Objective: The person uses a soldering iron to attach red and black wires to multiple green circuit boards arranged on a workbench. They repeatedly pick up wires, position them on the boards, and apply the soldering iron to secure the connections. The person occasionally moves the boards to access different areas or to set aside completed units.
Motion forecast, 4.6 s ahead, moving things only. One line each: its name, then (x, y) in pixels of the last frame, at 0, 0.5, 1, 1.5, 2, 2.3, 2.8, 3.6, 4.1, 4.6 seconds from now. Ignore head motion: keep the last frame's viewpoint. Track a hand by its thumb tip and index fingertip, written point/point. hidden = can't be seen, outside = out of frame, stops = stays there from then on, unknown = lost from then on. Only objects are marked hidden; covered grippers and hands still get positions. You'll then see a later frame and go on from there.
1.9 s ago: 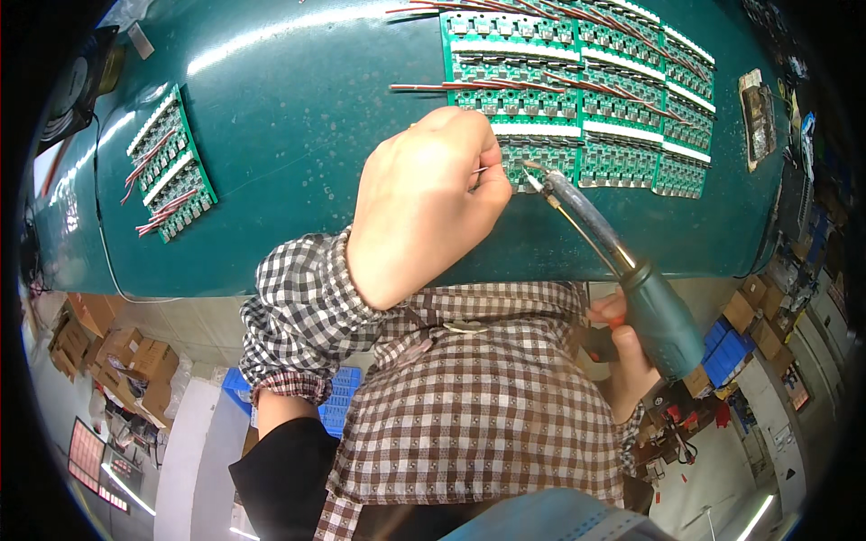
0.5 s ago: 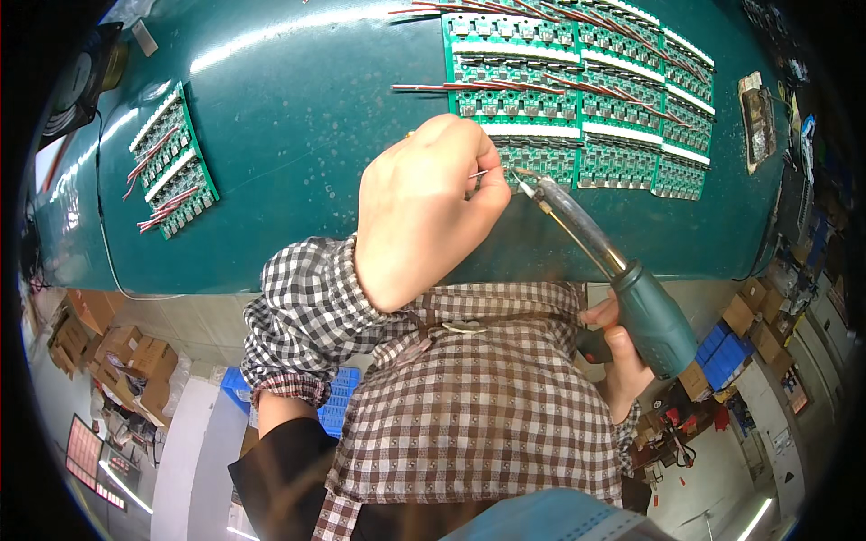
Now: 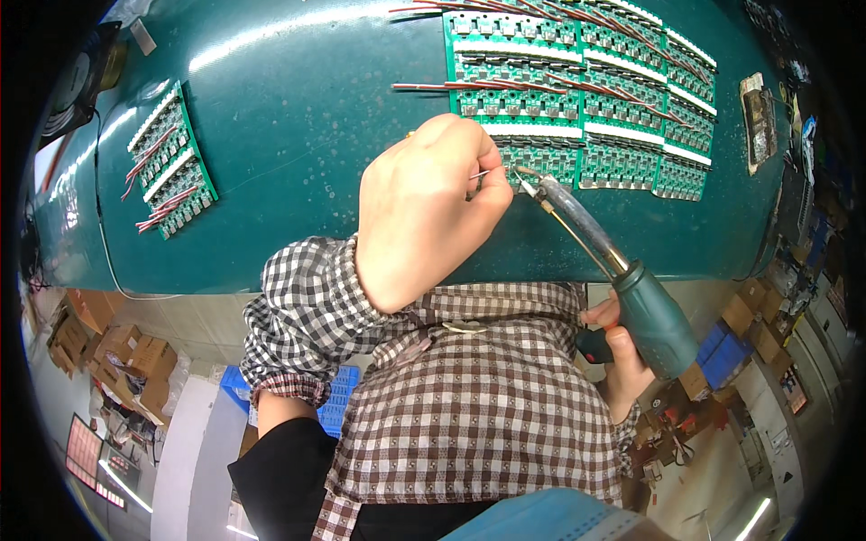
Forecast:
green soldering gun: (633, 291) (633, 290) (637, 292) (632, 293) (797, 371) (791, 285) (739, 296) (638, 293) (631, 298) (629, 298)
short red and white wire: (482, 173) (482, 173) (482, 174) (479, 173) (457, 167) (466, 165) (481, 163) hidden hidden hidden
left hand: (479, 168)/(481, 165) (482, 167)/(480, 165) (483, 168)/(481, 166) (480, 169)/(479, 165) (471, 167)/(463, 160) (475, 157)/(468, 151) (482, 167)/(482, 158) (484, 168)/(483, 165) stops
right hand: (611, 332)/(611, 296) (609, 330)/(609, 298) (605, 336)/(613, 305) (608, 339)/(608, 302) (784, 368)/(787, 337) (781, 256)/(782, 249) (726, 316)/(723, 281) (619, 335)/(615, 293) (601, 342)/(607, 296) (605, 336)/(605, 292)

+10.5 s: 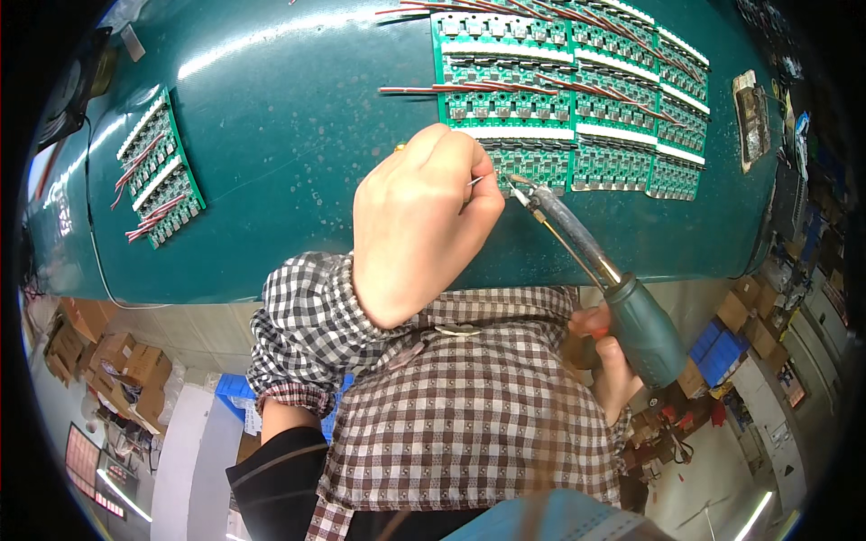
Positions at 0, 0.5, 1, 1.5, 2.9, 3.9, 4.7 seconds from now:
right hand: (596, 345)/(600, 310) (594, 347)/(600, 309) (592, 348)/(599, 312) (592, 350)/(605, 307) (587, 342)/(599, 306) (594, 346)/(604, 311) (619, 335)/(612, 307)

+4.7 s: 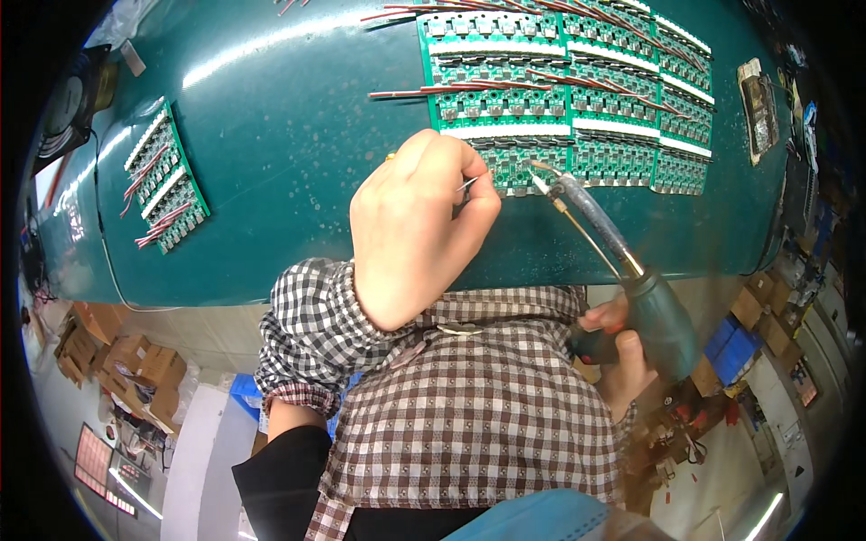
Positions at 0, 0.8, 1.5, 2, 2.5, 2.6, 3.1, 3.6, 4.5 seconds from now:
green soldering gun: (644, 295) (705, 239) (674, 233) (742, 250) (734, 240) stops
green circuit board panel: (497, 96) (480, 96) (427, 189) (516, 240) (574, 220) (575, 217) (557, 206) (554, 203) (457, 114)
short red and white wire: (472, 180) (445, 196) (458, 277) (593, 337) (657, 321) (656, 319) (652, 307) (648, 301) (402, 204)
left hand: (473, 179)/(469, 176) (454, 119)/(444, 28) (375, 172)/(304, 106) (315, 221)/(321, 152) (381, 209)/(377, 146) (385, 204)/(381, 144) (381, 192)/(396, 133) (396, 184)/(394, 133) (474, 14)/outside
right hand: (622, 337)/(616, 308) (711, 266)/(680, 234) (696, 265)/(656, 229) (746, 268)/(732, 235) (738, 260)/(722, 228) stops

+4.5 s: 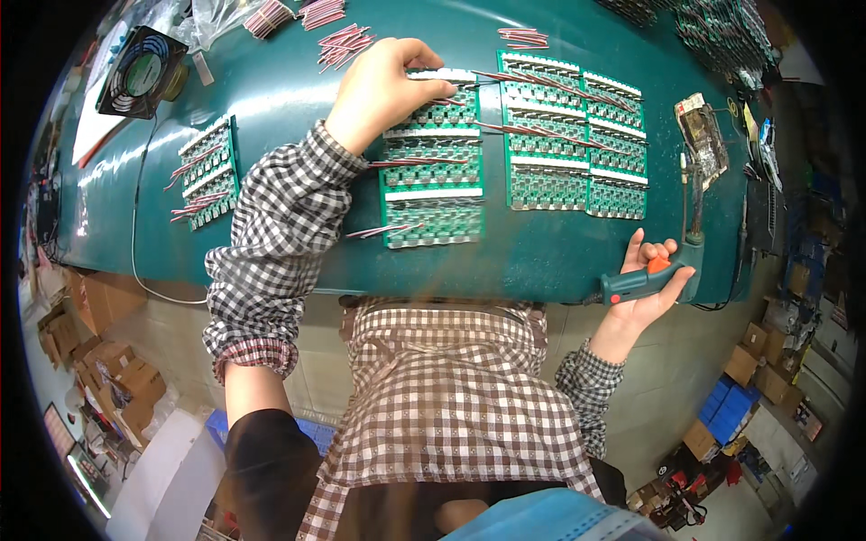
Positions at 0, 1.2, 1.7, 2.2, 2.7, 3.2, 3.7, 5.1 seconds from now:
green soldering gun: (687, 252) (634, 218) (639, 212) (632, 206) (621, 209) (620, 214) (624, 211) hidden
green circuit board panel: (432, 162) (447, 148) (449, 153) (448, 153) (448, 153) (442, 123) stops
short red and white wire: (386, 230) (404, 213) (406, 210) (404, 212) (404, 210) hidden hidden hidden
left hand: (446, 87)/(428, 63) (477, 71)/(501, 48) (493, 85)/(508, 54) (477, 86)/(487, 54) (492, 81)/(493, 71) (468, 162)/(476, 105) (460, 224)/(486, 158) (459, 236)/(482, 163)
right hand: (693, 273)/(671, 249) (647, 250)/(610, 233) (653, 245)/(614, 225) (644, 242)/(606, 222) (632, 244)/(592, 224) (632, 244)/(594, 225) (635, 242)/(598, 223) (664, 127)/(671, 129)

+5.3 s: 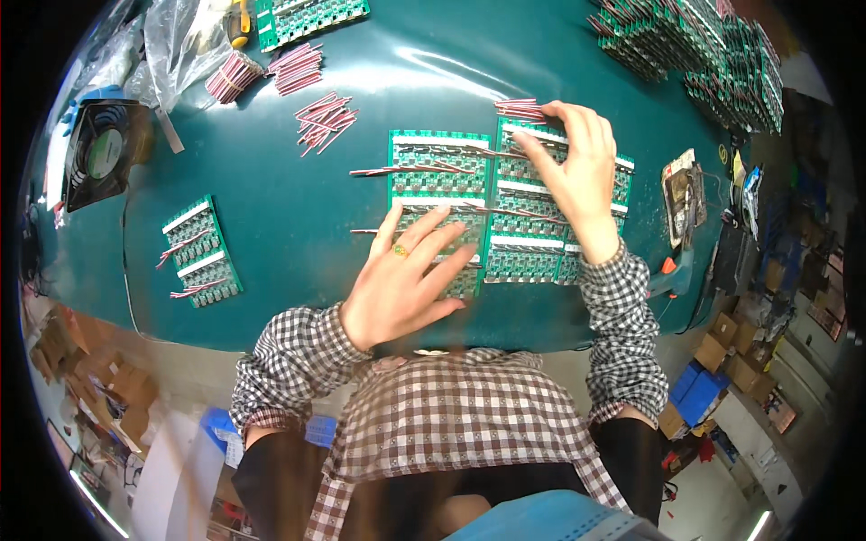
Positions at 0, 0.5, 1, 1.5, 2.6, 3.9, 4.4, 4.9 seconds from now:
green circuit board panel: (437, 207) (437, 207) (437, 207) (441, 212) (446, 219) (468, 252) stops
green circuit board panel: (529, 203) (527, 209) (528, 220) (523, 215) (526, 220) (529, 213) (531, 225) (531, 225)
left hand: (455, 305)/(471, 250) (449, 307)/(467, 250) (441, 307)/(461, 254) (449, 305)/(469, 254) (457, 300)/(479, 251) (467, 298)/(493, 236) (500, 257)/(522, 206) (585, 142)/(586, 125)
right hand: (523, 140)/(552, 115) (514, 138)/(543, 125) (525, 138)/(542, 129) (519, 136)/(538, 132) (506, 136)/(525, 132) (504, 261)/(510, 250) (630, 208)/(645, 191) (604, 215)/(628, 196)

